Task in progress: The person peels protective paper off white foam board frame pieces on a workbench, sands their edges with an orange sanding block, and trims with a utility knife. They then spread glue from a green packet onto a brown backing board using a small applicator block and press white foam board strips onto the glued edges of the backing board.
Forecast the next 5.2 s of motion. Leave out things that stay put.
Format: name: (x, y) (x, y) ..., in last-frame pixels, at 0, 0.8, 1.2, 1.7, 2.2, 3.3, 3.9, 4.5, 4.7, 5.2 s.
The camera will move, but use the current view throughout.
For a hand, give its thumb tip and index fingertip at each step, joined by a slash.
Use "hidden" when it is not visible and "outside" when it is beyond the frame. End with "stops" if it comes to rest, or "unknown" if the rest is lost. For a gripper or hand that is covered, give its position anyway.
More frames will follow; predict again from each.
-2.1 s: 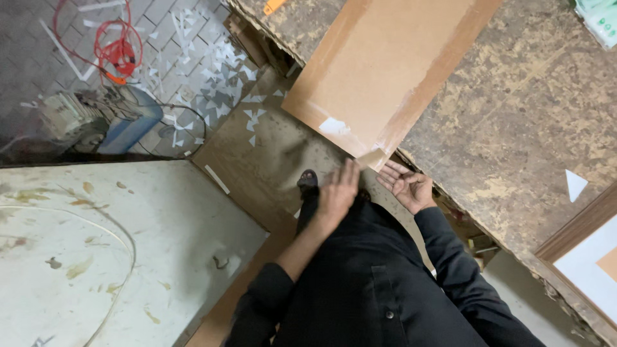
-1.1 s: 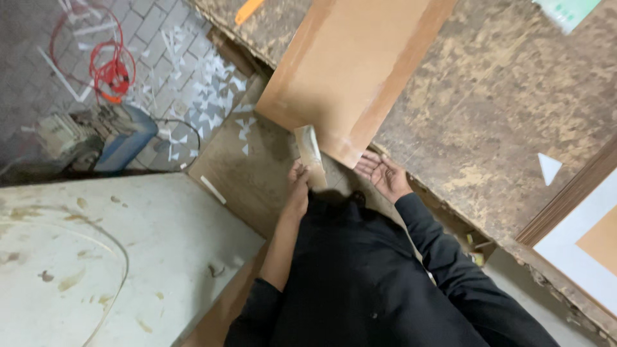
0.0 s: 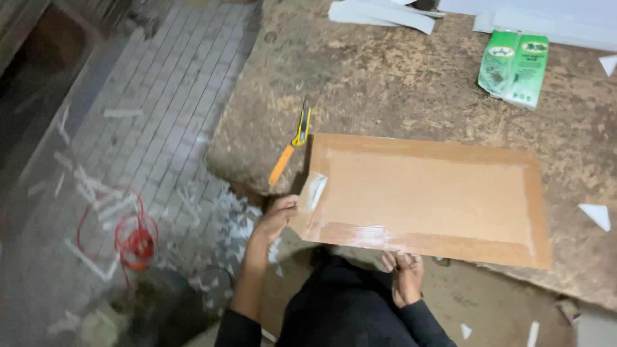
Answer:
small glue applicator block: (309, 202) (299, 166) (252, 130) stops
long white strip: hidden hidden hidden outside outside (443, 281) (432, 284) (379, 284) (363, 274) (373, 257)
left hand: (302, 209)/(309, 202) (292, 174)/(296, 169) (245, 134)/(242, 124) unknown
right hand: (400, 252)/(403, 246) (404, 250)/(404, 252) (475, 235)/(470, 237) outside outside (489, 320)/(493, 305) (404, 300)/(415, 295) (376, 299)/(406, 268) (372, 314)/(379, 298) (482, 325)/(480, 327)

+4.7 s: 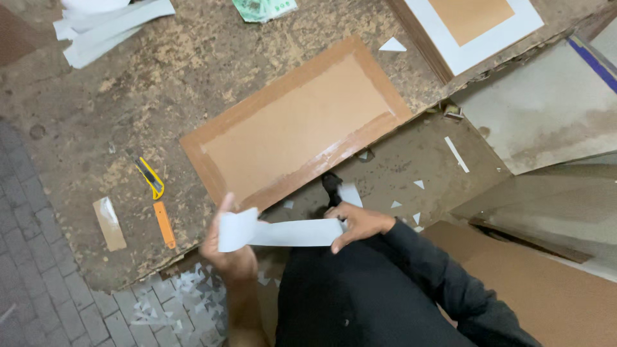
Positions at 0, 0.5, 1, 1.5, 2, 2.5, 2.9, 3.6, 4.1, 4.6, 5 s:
long white strip: (294, 233) (301, 209) (316, 170) (319, 168) (321, 170) (328, 164) (329, 163) (328, 163) (320, 169) stops
left hand: (236, 216)/(232, 197) (181, 245)/(185, 240) (219, 225)/(221, 225) (223, 224)/(222, 233) (227, 225)/(223, 226) (234, 220)/(226, 221) (235, 218)/(227, 220) (236, 220)/(227, 219) (233, 223)/(223, 223) stops
right hand: (330, 250)/(326, 233) (406, 175)/(407, 177) (406, 107)/(407, 104) (408, 112)/(412, 108) (408, 113)/(411, 106) (412, 113)/(411, 107) (405, 111)/(406, 101) (402, 110)/(404, 102) (406, 111)/(411, 104) (409, 111)/(412, 102) (389, 115)/(411, 104)

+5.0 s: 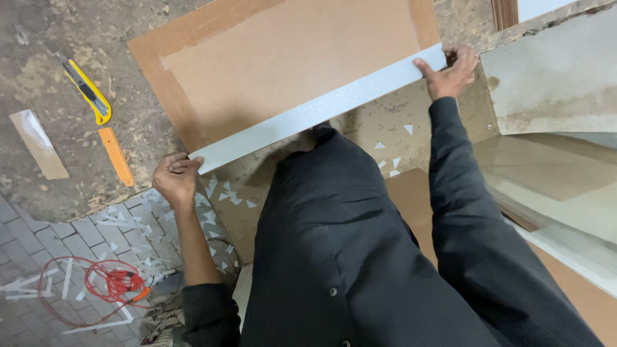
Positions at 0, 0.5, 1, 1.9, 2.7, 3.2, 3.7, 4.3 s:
long white strip: (318, 110) (317, 109) (317, 108) (305, 104) stops
left hand: (201, 158)/(185, 154) (204, 152)/(188, 149) (204, 146)/(193, 139) (170, 162)/(177, 160) (173, 179)/(186, 178) (169, 168)/(184, 165) (164, 145)/(169, 144) (364, 129)/(360, 118)
right hand: (412, 53)/(444, 44) (326, 134)/(354, 89) (235, 197)/(211, 155) outside unknown

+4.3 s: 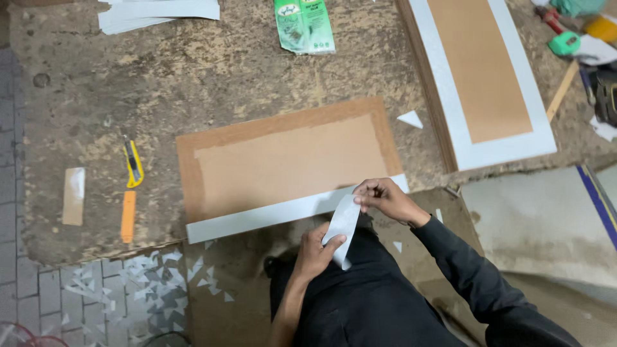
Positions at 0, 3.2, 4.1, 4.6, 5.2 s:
short white strip: (343, 222) (391, 139) stops
left hand: (344, 238)/(343, 228) (390, 192)/(370, 190) (388, 196)/(370, 194) (389, 193)/(375, 196) (389, 191)/(374, 197)

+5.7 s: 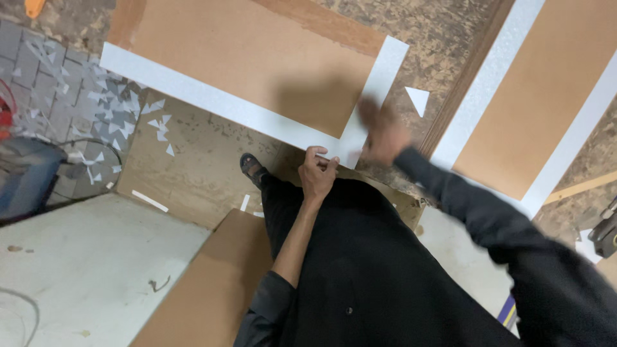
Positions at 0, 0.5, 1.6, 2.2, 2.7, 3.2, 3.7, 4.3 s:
short white strip: (373, 99) (354, 112) stops
long white strip: hidden hidden outside (407, 42) (191, 133) (220, 134) (248, 89) (269, 42)
left hand: (338, 157)/(327, 150) (306, 165)/(312, 151) (224, 61)/(224, 53) (253, 91)/(245, 19) (153, 114)/(175, 105) (120, 106)/(132, 100) (104, 27)/(113, 22) outside
right hand: (345, 154)/(357, 96) (339, 184)/(334, 159) outside unknown

